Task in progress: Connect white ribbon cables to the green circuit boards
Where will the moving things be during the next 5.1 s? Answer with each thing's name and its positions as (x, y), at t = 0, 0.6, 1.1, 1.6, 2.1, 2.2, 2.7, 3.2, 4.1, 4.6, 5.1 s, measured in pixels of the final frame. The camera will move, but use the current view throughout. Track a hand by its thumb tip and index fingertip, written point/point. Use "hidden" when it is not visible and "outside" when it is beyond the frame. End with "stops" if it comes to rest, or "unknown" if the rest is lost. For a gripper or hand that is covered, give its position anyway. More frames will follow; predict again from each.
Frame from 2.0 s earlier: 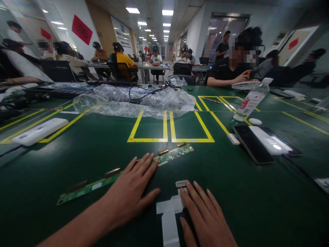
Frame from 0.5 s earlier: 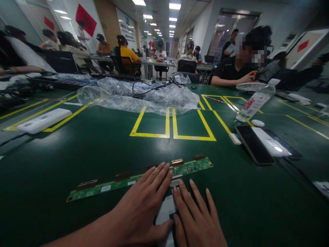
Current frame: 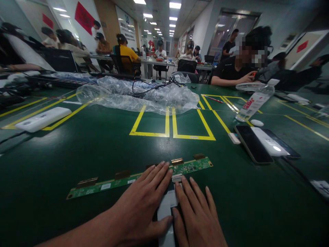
long green circuit board: (142, 178) (142, 182) (144, 183) (144, 182) (142, 184) (142, 184) (142, 184) (130, 174) (43, 138) (44, 136) (46, 139)
white ribbon cable: (167, 207) (169, 209) (171, 215) (170, 215) (170, 215) (170, 214) (171, 215) (167, 198) (96, 133) (164, 196) (166, 204)
left hand: (167, 216)/(175, 173) (164, 215)/(175, 174) (166, 224)/(178, 180) (166, 225)/(178, 180) (166, 225)/(178, 179) (166, 224)/(178, 179) (166, 226)/(178, 179) (163, 192)/(166, 163) (95, 131)/(90, 124) (162, 197)/(179, 181) (83, 131)/(87, 126)
right hand: (177, 210)/(174, 185) (179, 207)/(173, 183) (184, 212)/(178, 189) (186, 218)/(175, 192) (179, 216)/(175, 188) (179, 215)/(176, 187) (184, 214)/(180, 192) (192, 209)/(187, 191) (189, 206)/(185, 192) (182, 210)/(177, 186) (179, 213)/(178, 186)

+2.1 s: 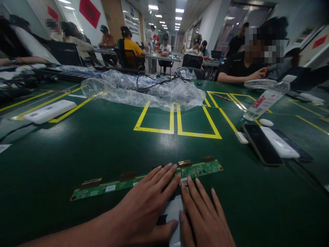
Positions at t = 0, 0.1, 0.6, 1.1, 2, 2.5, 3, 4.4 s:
long green circuit board: (149, 180) (149, 181) (149, 180) (137, 170) (48, 130) (48, 127) (51, 131) (147, 172)
white ribbon cable: (174, 212) (174, 211) (175, 211) (171, 195) (100, 127) (168, 192) (171, 200) (169, 203)
left hand: (170, 221)/(182, 176) (170, 221)/(183, 176) (170, 222)/(183, 176) (168, 189)/(170, 159) (99, 125)/(94, 118) (166, 194)/(184, 178) (87, 124)/(91, 120) (171, 201)/(179, 169)
right hand: (183, 213)/(180, 185) (183, 212)/(181, 184) (189, 211)/(184, 189) (198, 207)/(192, 189) (195, 205)/(190, 189) (186, 207)/(182, 183) (184, 210)/(183, 183) (177, 212)/(176, 186)

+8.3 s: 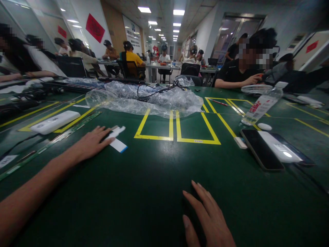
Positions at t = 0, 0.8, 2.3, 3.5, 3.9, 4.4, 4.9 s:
long green circuit board: (58, 139) (56, 143) (144, 182) stops
white ribbon cable: (115, 140) (170, 215) (167, 214) stops
left hand: (114, 137)/(111, 129) (95, 128)/(84, 125) (172, 208)/(178, 176) (168, 211)/(178, 176) (170, 209)/(178, 176) unknown
right hand: (186, 218)/(183, 195) (182, 220)/(179, 191) (179, 220)/(177, 191) (181, 216)/(177, 189) (180, 219)/(176, 190) (178, 218)/(175, 189) (177, 219)/(174, 190)

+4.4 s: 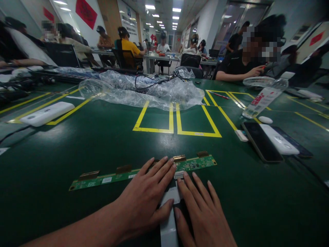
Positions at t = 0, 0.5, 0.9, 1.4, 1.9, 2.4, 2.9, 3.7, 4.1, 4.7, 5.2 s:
long green circuit board: (145, 173) (145, 173) (144, 174) (144, 175) (143, 176) (144, 174) (151, 158) (48, 131) (48, 128) (48, 128) (57, 130)
white ribbon cable: (169, 204) (169, 204) (169, 204) (169, 204) (171, 206) (170, 204) (163, 192) (88, 128) (110, 132) (167, 193) (167, 195)
right hand: (179, 208)/(177, 180) (178, 209)/(176, 180) (177, 208)/(176, 179) (175, 208)/(175, 179) (177, 206)/(176, 178) (218, 194)/(208, 173) (191, 162)/(181, 153) (199, 164)/(189, 163) (198, 163)/(188, 161) (186, 190)/(172, 173) (186, 195)/(172, 174)

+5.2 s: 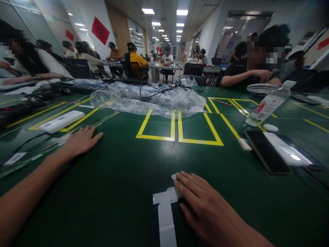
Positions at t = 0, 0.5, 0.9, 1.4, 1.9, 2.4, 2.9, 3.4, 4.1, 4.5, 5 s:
long green circuit board: (69, 138) (156, 165) (155, 166) (155, 167) (156, 168) (157, 168) (157, 169) (155, 166) (64, 139) (63, 137) (65, 136)
white ribbon cable: (166, 204) (165, 206) (163, 202) (162, 201) (160, 205) (162, 205) (162, 205) (162, 202) (96, 136) (100, 137) (163, 199)
left hand: (105, 133)/(97, 128) (167, 195)/(176, 171) (166, 197)/(176, 171) (165, 193)/(175, 172) (165, 187)/(175, 177) (167, 186)/(175, 177) (172, 181)/(174, 176) (170, 189)/(174, 171) (96, 131)/(95, 132) (101, 130)/(91, 126) (168, 189)/(167, 158)
right hand: (185, 206)/(171, 183) (180, 208)/(172, 184) (177, 208)/(172, 182) (186, 195)/(173, 177) (189, 183)/(179, 171) (187, 182)/(181, 172) (188, 182)/(180, 172) (191, 176)/(183, 168) (197, 174)/(187, 170) (196, 174)/(187, 170) (192, 183)/(180, 176)

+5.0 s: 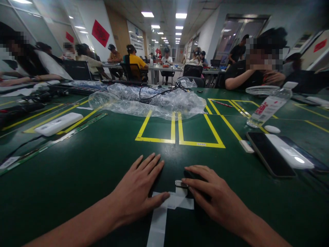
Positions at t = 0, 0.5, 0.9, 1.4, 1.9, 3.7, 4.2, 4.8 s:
long green circuit board: (59, 141) (61, 140) (139, 150) (157, 172) (156, 174) (107, 147) (59, 142) (62, 141)
white ribbon cable: (163, 207) (163, 212) (163, 212) (163, 213) (163, 213) (132, 158) (99, 138) (164, 211)
left hand: (169, 196)/(168, 162) (99, 133)/(88, 132) (153, 175)/(158, 154) (167, 197)/(181, 184) (172, 189)/(177, 184) (132, 148)/(130, 137) (97, 132)/(81, 132) (173, 206)/(169, 163)
right hand: (194, 189)/(181, 181) (196, 199)/(180, 190) (194, 200)/(178, 189) (193, 197)/(179, 186) (190, 187)/(183, 180) (198, 178)/(189, 172) (198, 181)/(188, 175) (195, 185)/(186, 176)

